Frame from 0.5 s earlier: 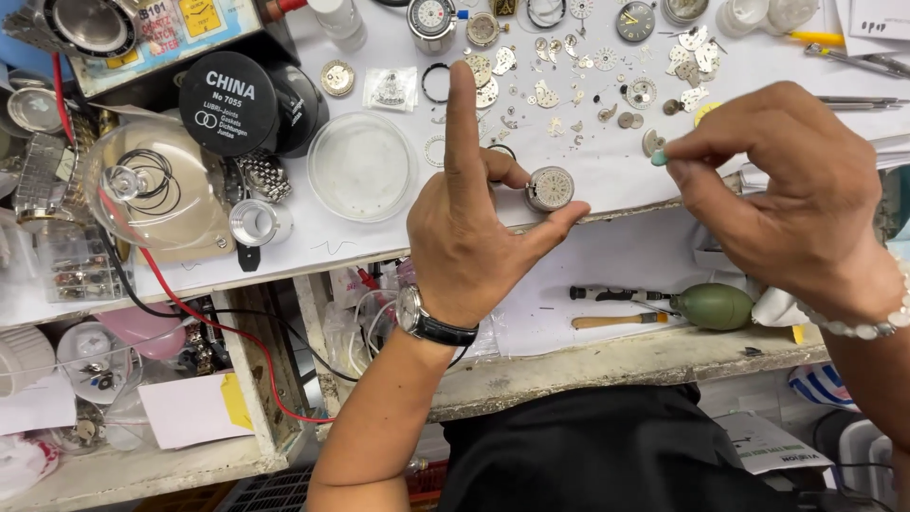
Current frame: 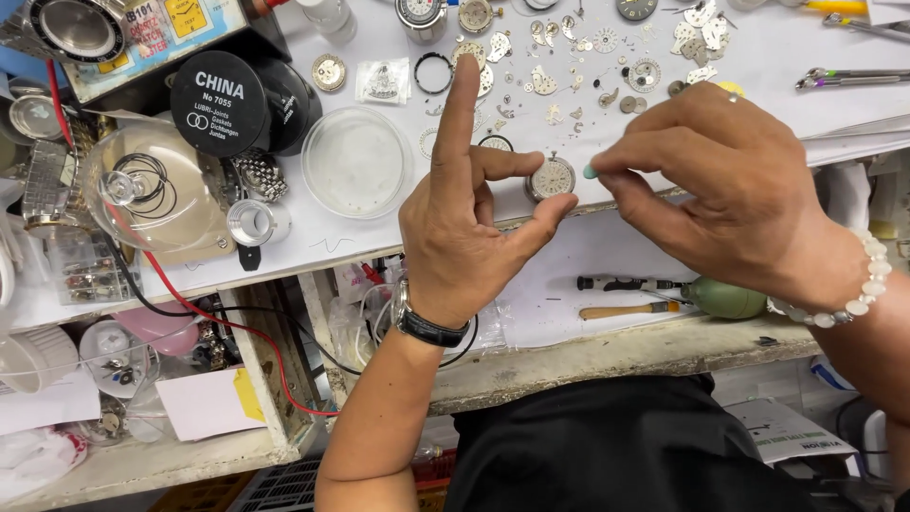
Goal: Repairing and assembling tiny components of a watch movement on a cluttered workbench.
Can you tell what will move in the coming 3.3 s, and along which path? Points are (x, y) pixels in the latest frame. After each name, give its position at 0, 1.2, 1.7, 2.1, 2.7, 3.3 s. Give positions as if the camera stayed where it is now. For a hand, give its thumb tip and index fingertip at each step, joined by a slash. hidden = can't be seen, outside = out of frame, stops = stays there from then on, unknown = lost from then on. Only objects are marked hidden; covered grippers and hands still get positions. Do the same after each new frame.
teal cleaning putty: (590, 171) (596, 126) (804, 39) (798, 52) stops
left hand: (577, 196)/(458, 83) (548, 199)/(496, 92) (571, 192)/(500, 89) stops
right hand: (602, 170)/(604, 161) (619, 118)/(612, 113) (819, 39)/(828, 21) (819, 50)/(825, 35) (587, 166)/(586, 157) (588, 167)/(587, 152)

